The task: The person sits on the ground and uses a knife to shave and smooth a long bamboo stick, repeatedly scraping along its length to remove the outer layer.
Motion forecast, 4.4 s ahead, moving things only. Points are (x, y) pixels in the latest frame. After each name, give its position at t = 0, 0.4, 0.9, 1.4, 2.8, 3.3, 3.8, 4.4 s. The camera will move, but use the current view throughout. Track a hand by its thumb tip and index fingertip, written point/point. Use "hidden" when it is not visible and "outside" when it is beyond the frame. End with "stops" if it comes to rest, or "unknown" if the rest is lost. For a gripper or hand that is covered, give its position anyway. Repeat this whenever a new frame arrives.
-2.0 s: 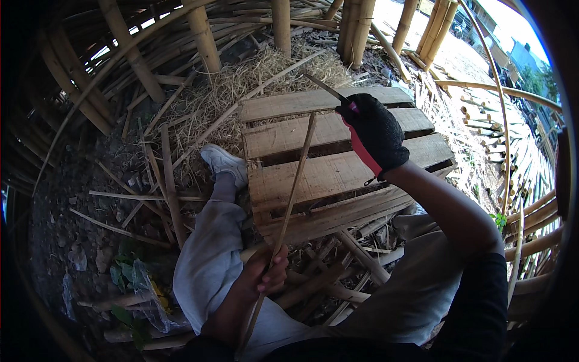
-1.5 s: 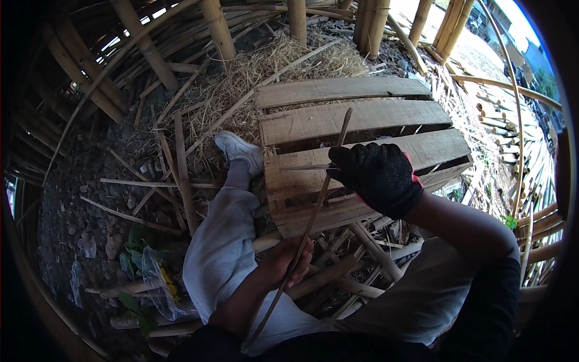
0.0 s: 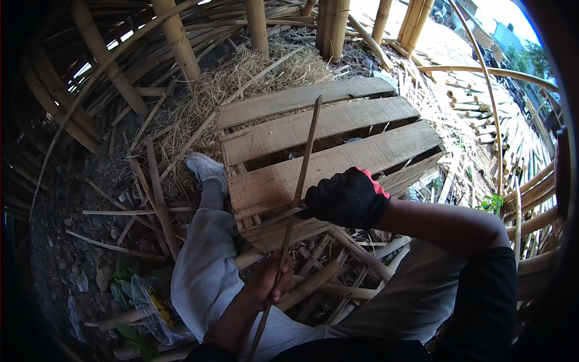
knife with pink handle: (299, 211) (302, 186) (300, 200) (314, 211) (311, 182) (306, 201) (324, 151) (301, 196)
left hand: (275, 249)/(286, 271) (274, 246)/(283, 269) (277, 249)/(281, 269) (289, 228)/(299, 244) (285, 225)/(291, 246) (290, 228)/(296, 250) stops
right hand: (307, 210)/(323, 199) (312, 190)/(325, 183) (308, 209)/(321, 202) (323, 213)/(329, 200) (311, 194)/(329, 180) (309, 199)/(327, 191) (323, 176)/(335, 168) (309, 205)/(330, 196)

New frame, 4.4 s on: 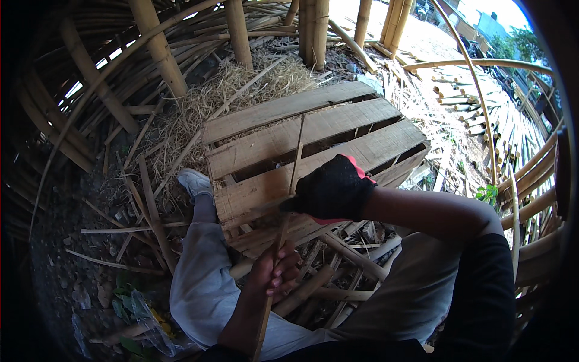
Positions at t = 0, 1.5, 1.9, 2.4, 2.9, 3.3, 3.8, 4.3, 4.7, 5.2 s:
long thin bamboo strip: (282, 233) (289, 234) (286, 234) (291, 234) (288, 231) (224, 223) (226, 220) (262, 227) (281, 230) (279, 229)
knife with pink handle: (285, 205) (301, 213) (300, 202) (315, 146) (296, 204) (279, 161) (284, 144) (275, 186) (294, 185) (294, 168)
left hand: (279, 239)/(281, 257) (277, 235)/(288, 260) (274, 236)/(283, 261) (278, 239)/(287, 264) (274, 243)/(287, 268) (215, 236)/(231, 257) (217, 233)/(231, 255) (253, 234)/(264, 255) (271, 240)/(279, 264) (265, 244)/(275, 270)
right hand: (293, 213)/(314, 203) (306, 218)/(325, 203) (304, 212)/(327, 200) (319, 156)/(338, 151) (301, 211)/(329, 199) (308, 178)/(290, 161) (310, 145)/(295, 134) (286, 191)/(292, 186) (303, 183)/(318, 192) (303, 174)/(315, 185)

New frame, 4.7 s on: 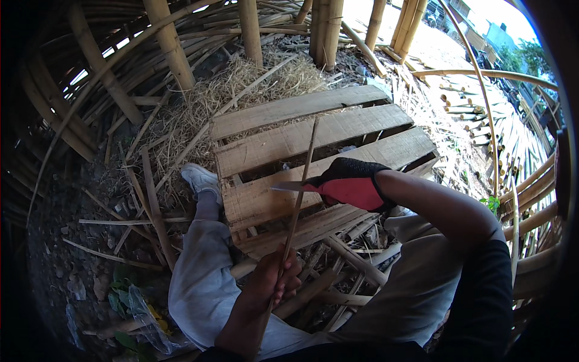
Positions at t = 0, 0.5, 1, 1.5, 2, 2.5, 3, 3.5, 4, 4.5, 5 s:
long thin bamboo strip: (290, 233) (288, 232) (300, 236) (295, 236) (290, 236) (275, 236) (297, 241) (294, 239) (302, 242) (305, 240) (293, 238)
knife with pink handle: (306, 187) (306, 170) (302, 187) (313, 162) (309, 170) (291, 219) (304, 219) (302, 220) (323, 172) (345, 125) (370, 108)
left hand: (280, 243)/(287, 268) (274, 247)/(283, 274) (284, 248)/(291, 276) (281, 248)/(288, 276) (276, 248)/(283, 274) (270, 248)/(274, 269) (287, 259)/(289, 281) (286, 262)/(288, 282) (287, 260)/(293, 283) (293, 260)/(295, 279) (284, 245)/(293, 264)
right hand: (315, 186)/(329, 195) (315, 177)/(326, 188) (315, 191)/(327, 209) (318, 175)/(329, 197) (321, 184)/(326, 196) (304, 229)/(317, 214) (307, 230)/(331, 212) (311, 220)/(332, 205) (320, 186)/(343, 176) (353, 125)/(373, 125) (375, 116)/(381, 123)

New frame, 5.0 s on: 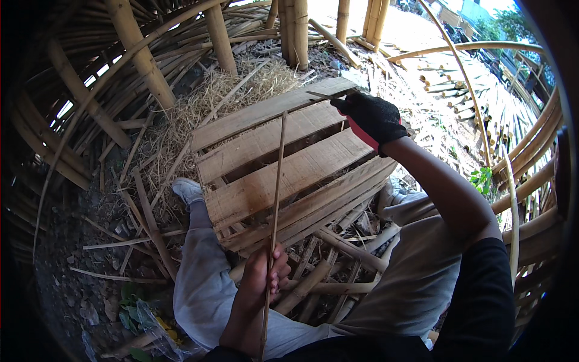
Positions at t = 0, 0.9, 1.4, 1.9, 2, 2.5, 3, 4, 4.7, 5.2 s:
long thin bamboo strip: (274, 231) (241, 227) (237, 227) (233, 227) (222, 230) (210, 226) (215, 223) (274, 215) (283, 223) (295, 228)
knife with pink handle: (333, 99) (292, 180) (322, 144) (292, 139) (266, 155) (258, 159) (274, 105) (270, 173) (289, 239) (296, 243)
left hand: (267, 238)/(277, 256) (233, 234)/(246, 255) (229, 234)/(242, 254) (228, 236)/(240, 254) (217, 235)/(229, 251) (207, 237)/(217, 252) (215, 239)/(223, 252) (258, 256)/(270, 272) (271, 259)/(288, 275) (281, 266)/(298, 285)
right hand: (338, 105)/(347, 111) (325, 174)/(302, 162) (337, 160)/(320, 143) (309, 142)/(296, 129) (293, 154)/(274, 142) (273, 151)/(261, 145) (283, 109)/(286, 104) (274, 176)/(273, 164) (295, 247)/(299, 238) (299, 230)/(303, 222)

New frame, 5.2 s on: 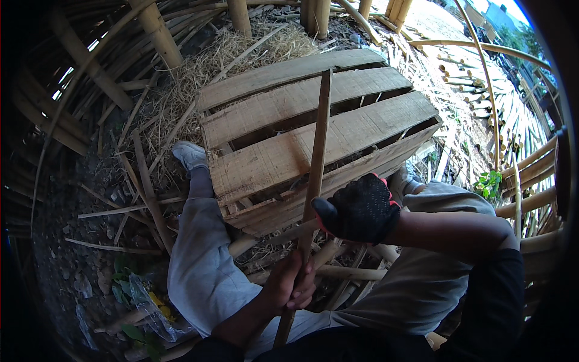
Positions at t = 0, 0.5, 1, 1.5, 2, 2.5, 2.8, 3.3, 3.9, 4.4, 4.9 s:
long thin bamboo strip: (311, 206) (307, 209) (307, 216) (315, 230) (303, 226) (312, 228) (318, 231) (317, 231) (316, 229) stops
knife with pink handle: (313, 225) (309, 233) (312, 200) (329, 177) (331, 164) (321, 203) (325, 198) (345, 155) (345, 140) stops
left hand: (293, 249)/(309, 271) (289, 245)/(302, 267) (296, 231)/(309, 247) (300, 242)/(316, 258) (285, 241)/(303, 259) (301, 245)/(313, 262) (304, 248)/(317, 266) (302, 249)/(314, 269) (296, 251)/(309, 272) stops
right hand: (319, 210)/(323, 200) (318, 220)/(310, 201) (325, 206)/(313, 183) (335, 178)/(333, 154) (335, 169)/(335, 151) (324, 194)/(339, 199) (332, 183)/(334, 172) (352, 147)/(354, 135) (346, 127)/(371, 147) (349, 136)/(349, 119) (348, 129)/(357, 126)

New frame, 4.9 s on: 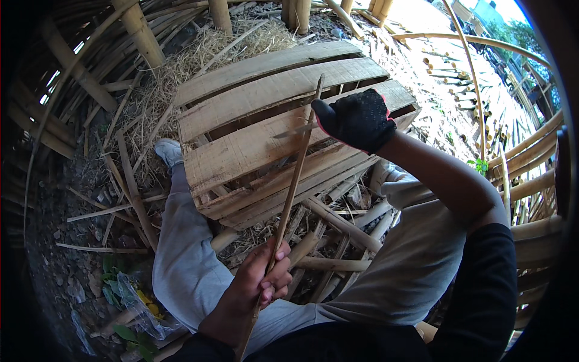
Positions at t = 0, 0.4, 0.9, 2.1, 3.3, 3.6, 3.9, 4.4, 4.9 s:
long thin bamboo strip: (287, 213) (289, 214) (294, 213) (276, 202) (256, 199) (255, 201) (253, 201) (257, 203) (259, 203)
knife with pink handle: (313, 126) (330, 96) (345, 82) (330, 70) (257, 228) (270, 162) (264, 184) (269, 176) (282, 139)
left hand: (266, 236)/(280, 258) (270, 237)/(283, 258) (271, 237)/(285, 259) (254, 234)/(268, 255) (240, 233)/(262, 244) (240, 232)/(260, 248) (238, 235)/(257, 252) (240, 236)/(258, 253) (242, 230)/(258, 246)
right hand: (318, 117)/(328, 114) (332, 91)/(329, 77) (341, 64)/(359, 83) (330, 76)/(341, 78) (272, 231)/(278, 219) (277, 168)/(291, 157) (277, 184)/(283, 175) (282, 178)/(287, 169) (292, 145)/(302, 136)

